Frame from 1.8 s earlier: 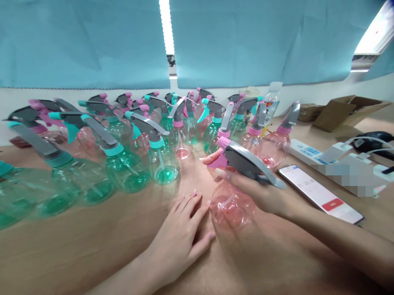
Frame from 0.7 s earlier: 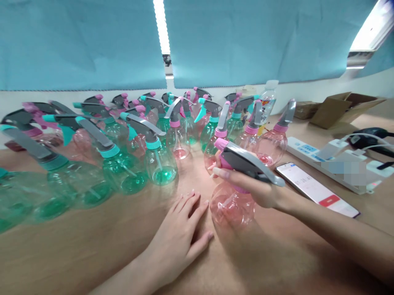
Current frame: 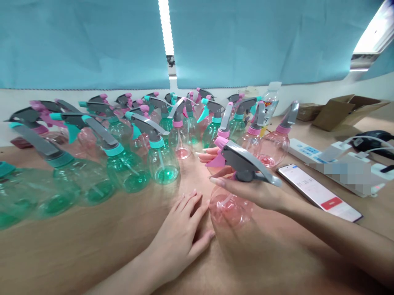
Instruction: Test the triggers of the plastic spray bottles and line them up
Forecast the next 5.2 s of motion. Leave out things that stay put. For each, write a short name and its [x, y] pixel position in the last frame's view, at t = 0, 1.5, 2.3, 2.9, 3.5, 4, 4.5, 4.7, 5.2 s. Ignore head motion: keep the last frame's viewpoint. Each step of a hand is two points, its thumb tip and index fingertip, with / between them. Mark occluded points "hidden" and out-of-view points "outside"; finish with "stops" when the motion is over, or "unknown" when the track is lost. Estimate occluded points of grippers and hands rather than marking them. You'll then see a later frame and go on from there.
right hand: [211, 180]/[201, 157] [224, 182]/[210, 169] [228, 183]/[222, 179] [233, 183]/[242, 185] [228, 180]/[208, 159] stops

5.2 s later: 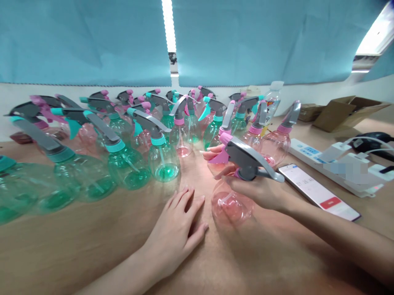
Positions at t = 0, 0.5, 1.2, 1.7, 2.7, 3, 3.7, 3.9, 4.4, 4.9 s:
left hand: [204, 223]/[204, 198] [204, 223]/[205, 198] [203, 223]/[204, 200] [204, 222]/[204, 198] [204, 223]/[205, 198] [203, 223]/[205, 198] [204, 223]/[205, 199] [203, 223]/[204, 200] [205, 221]/[204, 200] [197, 238]/[198, 215]
right hand: [229, 177]/[211, 156] [229, 178]/[211, 158] [232, 179]/[220, 173] [227, 181]/[204, 151] [228, 180]/[209, 151] [230, 181]/[209, 152] [229, 179]/[214, 160] [233, 182]/[218, 172] [216, 178]/[211, 143] [230, 204]/[230, 176]

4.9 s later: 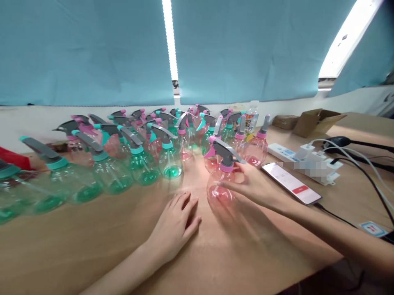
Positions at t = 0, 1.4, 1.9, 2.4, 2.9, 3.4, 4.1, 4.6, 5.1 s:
pink spray bottle: [222, 175] [193, 151] stops
pink spray bottle: [214, 143] [214, 143] [214, 143] [214, 143] [218, 144] [235, 158] [232, 172] [230, 170] [227, 167]
right hand: [218, 183]/[219, 167] [203, 156]/[216, 157] [217, 151]/[226, 155] [217, 147]/[224, 143] [209, 145]/[218, 142] [225, 158]/[228, 154] [221, 167]/[219, 150] [222, 166]/[221, 161] unknown

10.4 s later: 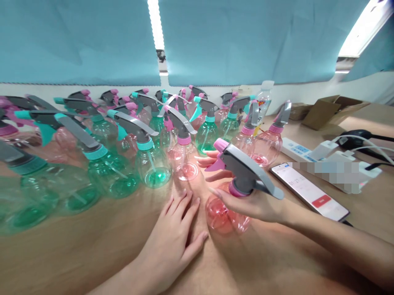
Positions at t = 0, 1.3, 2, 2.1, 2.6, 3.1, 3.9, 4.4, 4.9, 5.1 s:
right hand: [213, 191]/[200, 156] [216, 191]/[203, 183] [219, 192]/[216, 190] [220, 192]/[219, 193] [226, 190]/[226, 187] [221, 183]/[204, 149] [218, 180]/[213, 179] [218, 182]/[209, 177] [220, 182]/[210, 176] [222, 184]/[214, 179]

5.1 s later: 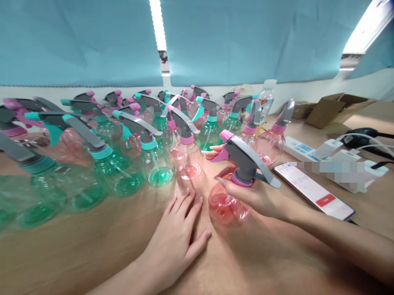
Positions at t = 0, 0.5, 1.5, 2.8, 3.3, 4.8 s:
pink spray bottle: [236, 182] [242, 186] [238, 184] [238, 185] [238, 185] [243, 188]
right hand: [225, 183]/[217, 177] [233, 187]/[228, 181] [221, 186]/[208, 172] [221, 184]/[215, 174] [220, 184]/[215, 177] [232, 184]/[220, 174]

